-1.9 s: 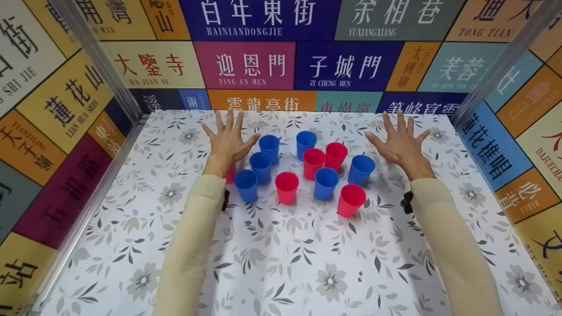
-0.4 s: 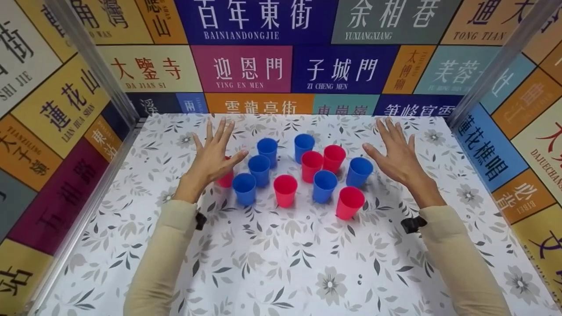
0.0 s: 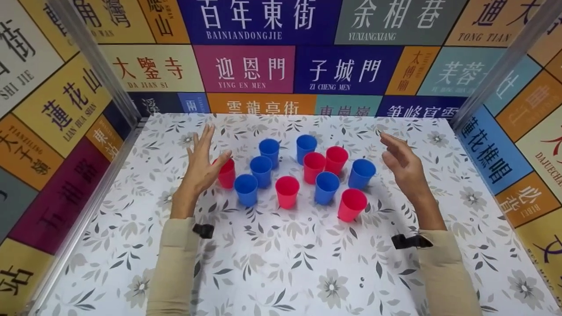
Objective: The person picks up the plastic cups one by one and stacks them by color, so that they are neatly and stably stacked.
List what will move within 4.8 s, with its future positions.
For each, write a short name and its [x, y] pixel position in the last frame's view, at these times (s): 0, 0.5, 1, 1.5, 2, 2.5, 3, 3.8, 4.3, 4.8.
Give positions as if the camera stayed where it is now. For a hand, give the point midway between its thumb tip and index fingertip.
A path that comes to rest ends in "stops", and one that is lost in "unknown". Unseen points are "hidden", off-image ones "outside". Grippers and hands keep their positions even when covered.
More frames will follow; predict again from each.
red plastic cup: [352, 205] [352, 205] [352, 205] [352, 205] [351, 206] [352, 201] [348, 195] [323, 149] [277, 136] [247, 139]
left hand: [230, 135] [220, 151] [220, 158] [224, 162] [230, 162] stops
right hand: [386, 141] [378, 167] [369, 183] [359, 192] [354, 197] [356, 191] [352, 186] [326, 138] [281, 125] [248, 128]

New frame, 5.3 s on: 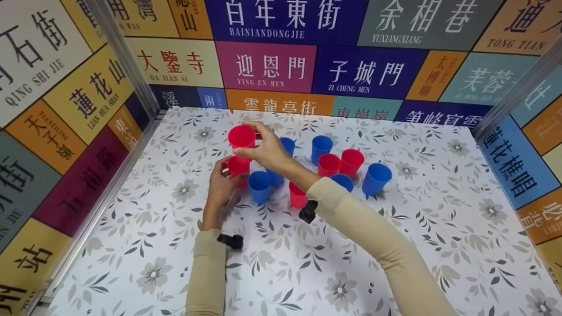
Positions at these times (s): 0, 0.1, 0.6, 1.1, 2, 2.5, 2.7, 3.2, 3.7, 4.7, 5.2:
red plastic cup: [242, 142] [240, 142] [236, 149] [238, 164] stops
red plastic cup: [297, 197] [297, 197] [297, 197] [297, 197] [297, 197] [297, 197] [297, 197] [297, 197] [306, 196] [302, 181] [289, 163]
right hand: [245, 131] [243, 132] [239, 138] [241, 143] [286, 141] [301, 158] [304, 163] [305, 172] [304, 180] [297, 167] [283, 149]

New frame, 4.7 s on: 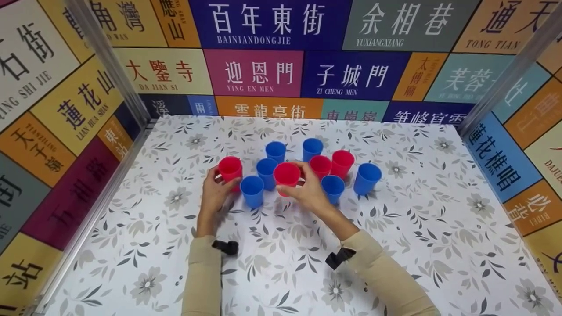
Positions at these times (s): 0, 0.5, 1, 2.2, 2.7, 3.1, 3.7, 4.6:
red plastic cup: [286, 178] [271, 161] [250, 150] [227, 151] [227, 164] stops
right hand: [289, 170] [273, 152] [254, 137] [235, 141] [243, 137] [258, 130] [296, 122] [355, 129]

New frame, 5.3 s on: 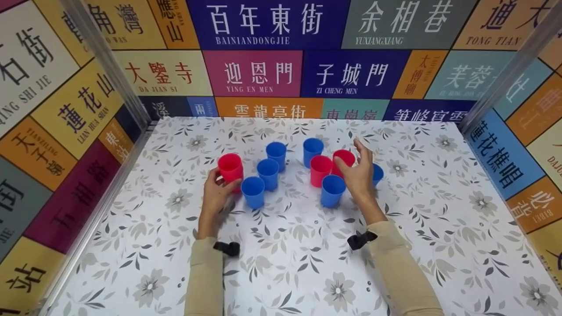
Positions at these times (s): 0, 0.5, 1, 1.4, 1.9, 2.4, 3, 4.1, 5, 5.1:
red plastic cup: [342, 161] [342, 161] [342, 161] [343, 161] [344, 158] [344, 146] [326, 126] [248, 135] [228, 148] [227, 152]
right hand: [351, 143] [349, 147] [350, 149] [349, 151] [351, 148] [351, 136] [330, 117] [253, 124] [231, 139] [231, 142]

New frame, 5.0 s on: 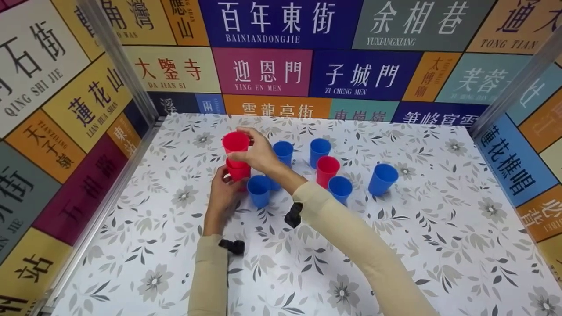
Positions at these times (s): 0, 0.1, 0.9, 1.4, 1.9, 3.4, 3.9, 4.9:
red plastic cup: [236, 147] [235, 150] [237, 160] stops
right hand: [239, 137] [239, 140] [241, 142] [261, 135] [299, 129] [331, 153] stops

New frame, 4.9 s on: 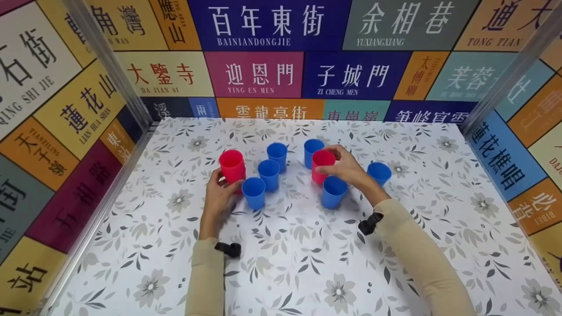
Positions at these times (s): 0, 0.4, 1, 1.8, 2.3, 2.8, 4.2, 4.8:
red plastic cup: [322, 167] [319, 162] [298, 154] [256, 141] [233, 139] [226, 146] [231, 161] [225, 160]
right hand: [325, 155] [321, 150] [300, 143] [258, 129] [235, 126] [227, 134] [294, 148] [336, 156]

